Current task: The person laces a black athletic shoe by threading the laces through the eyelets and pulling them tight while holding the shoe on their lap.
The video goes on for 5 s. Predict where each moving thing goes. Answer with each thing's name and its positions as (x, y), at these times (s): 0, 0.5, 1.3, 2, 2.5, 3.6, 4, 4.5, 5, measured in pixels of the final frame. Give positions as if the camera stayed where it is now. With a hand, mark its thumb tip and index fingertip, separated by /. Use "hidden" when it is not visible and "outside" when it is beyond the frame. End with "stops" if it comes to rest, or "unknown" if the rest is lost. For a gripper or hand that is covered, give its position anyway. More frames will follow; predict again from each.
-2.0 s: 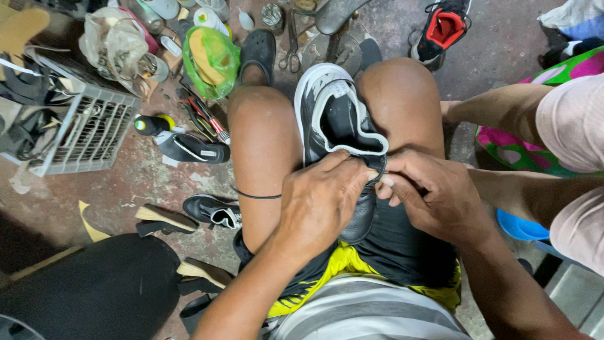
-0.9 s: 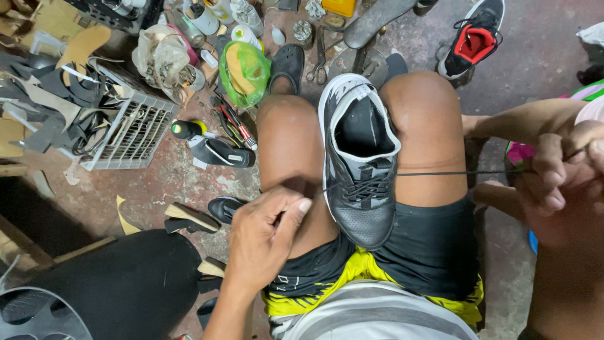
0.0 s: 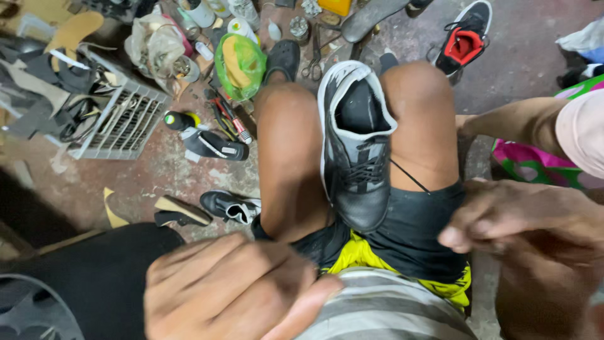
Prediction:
black and white athletic shoe: (357, 146) (341, 149) (351, 147) (352, 149) (352, 146) (367, 142) (356, 144) stops
black shoelace: (363, 174) (350, 174) (339, 184) (340, 185) (340, 184) (362, 177) (352, 179) (353, 159) (364, 155)
left hand: (325, 262)/(286, 266) (278, 168)/(263, 171) (319, 158)/(328, 153) (329, 177)/(332, 162) (328, 176)/(334, 157) (266, 176)/(259, 163) (326, 191)/(317, 183) (268, 247)/(283, 246) (306, 225)/(309, 216)
right hand: (499, 241)/(487, 228) (455, 202)/(460, 195) (349, 182)/(342, 172) (351, 182)/(345, 173) (342, 177)/(342, 172) (410, 168)/(414, 157) (408, 161)/(404, 156) (372, 153)/(400, 144) (396, 151)/(396, 164)

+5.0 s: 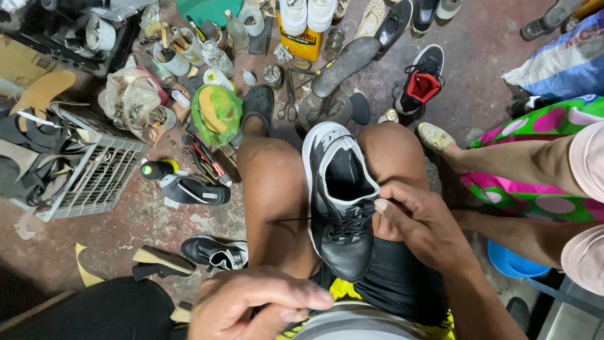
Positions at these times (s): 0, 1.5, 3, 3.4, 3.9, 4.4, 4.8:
black and white athletic shoe: (342, 200) (342, 192) (347, 204) (348, 208) (352, 211) (349, 199) (351, 201)
black shoelace: (345, 228) (355, 217) (355, 231) (358, 232) (360, 236) (357, 226) (357, 228)
left hand: (294, 304)/(296, 296) (363, 218)/(354, 221) (319, 211)/(318, 214) (340, 210)/(317, 220) (307, 240)/(291, 257) (292, 282)/(288, 281) (295, 248)/(282, 252)
right hand: (379, 205)/(381, 218) (375, 207)/(368, 207) (384, 211)/(385, 212) (409, 219)/(411, 217) (499, 177)/(485, 188) (474, 255)/(461, 247) (451, 272)/(444, 256)

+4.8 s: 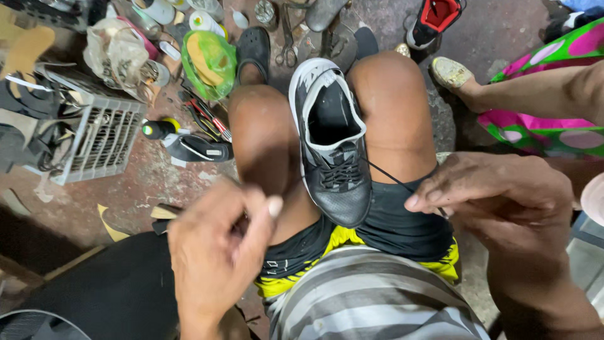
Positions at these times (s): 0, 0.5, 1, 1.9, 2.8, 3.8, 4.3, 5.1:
black shoelace: (340, 174) (334, 169) (328, 178) (328, 182) (327, 178) (325, 170) (340, 170) (335, 164)
left hand: (274, 200)/(260, 205) (316, 157)/(307, 154) (305, 155)/(315, 151) (307, 168)/(318, 159) (311, 165)/(313, 161) (271, 174)/(269, 172) (270, 170)/(266, 171) (313, 163)/(320, 160)
right hand: (445, 215)/(437, 198) (405, 185)/(409, 184) (335, 173)/(329, 168) (336, 168)/(329, 159) (334, 163)/(326, 162) (351, 183)/(334, 177) (357, 205)/(351, 197) (369, 144)/(370, 138)

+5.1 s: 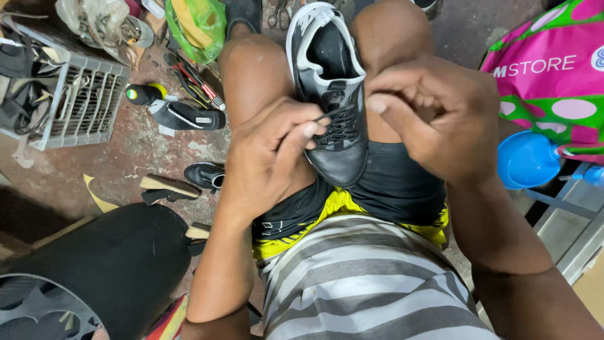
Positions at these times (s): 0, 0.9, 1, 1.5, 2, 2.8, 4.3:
black shoelace: (336, 125) (335, 127) (335, 125) (344, 131) (357, 125) (349, 133) (339, 121)
left hand: (312, 123)/(320, 120) (290, 137)/(289, 132) (293, 137)/(292, 132) (322, 143)/(323, 133) (350, 120)/(343, 118) (343, 117)/(342, 113) (329, 99)/(337, 99)
right hand: (375, 103)/(377, 95) (347, 104)/(370, 96) (342, 103)/(370, 93) (361, 108)/(370, 112) (372, 110)/(372, 117) (369, 109)/(369, 114) (354, 110)/(359, 88)

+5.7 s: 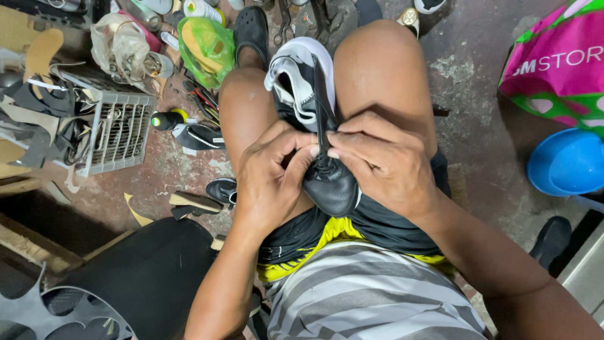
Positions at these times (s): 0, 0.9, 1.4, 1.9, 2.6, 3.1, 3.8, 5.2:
left hand: (314, 147)/(318, 140) (311, 144)/(301, 131) (311, 141)/(307, 137) (303, 149)/(309, 135) (279, 157)/(279, 140) (296, 162)/(284, 152) (327, 163)/(301, 135) (310, 167)/(298, 158)
right hand: (335, 148)/(332, 132) (333, 152)/(330, 133) (333, 154)/(332, 135) (335, 141)/(335, 134) (378, 114)/(381, 117) (366, 131)/(373, 136) (352, 142)/(363, 138) (344, 155)/(352, 142)

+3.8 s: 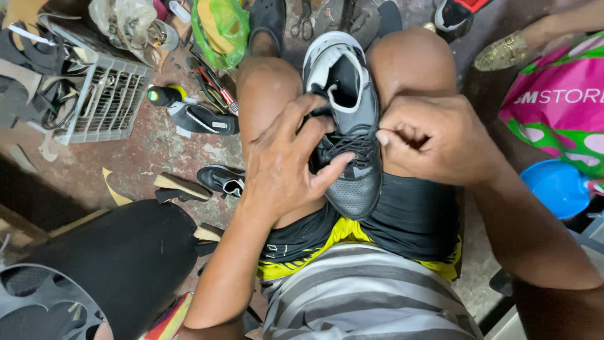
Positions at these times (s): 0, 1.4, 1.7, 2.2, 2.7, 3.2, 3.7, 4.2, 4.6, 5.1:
black and white athletic shoe: (344, 123) (345, 115) (346, 114) (347, 116) (338, 108) (341, 115) stops
black shoelace: (355, 145) (350, 142) (350, 141) (353, 138) (347, 130) (350, 135) (353, 143) (348, 136) (353, 136) (358, 142)
left hand: (352, 155)/(330, 124) (333, 158)/(323, 147) (333, 159)/(322, 155) (327, 153)/(319, 145) (333, 150)/(325, 143) (333, 160)/(322, 151) (318, 166)/(316, 159) (324, 157)/(318, 143) (337, 158)/(328, 156) (337, 174)/(333, 166)
right hand: (379, 136)/(390, 133) (371, 149)/(381, 136) (358, 150)/(372, 140) (387, 144)/(387, 138) (364, 152)/(370, 139) (374, 159)/(380, 146) (390, 157)/(385, 145) (375, 141)/(379, 130) (372, 149)/(379, 140) (379, 156)/(383, 156)

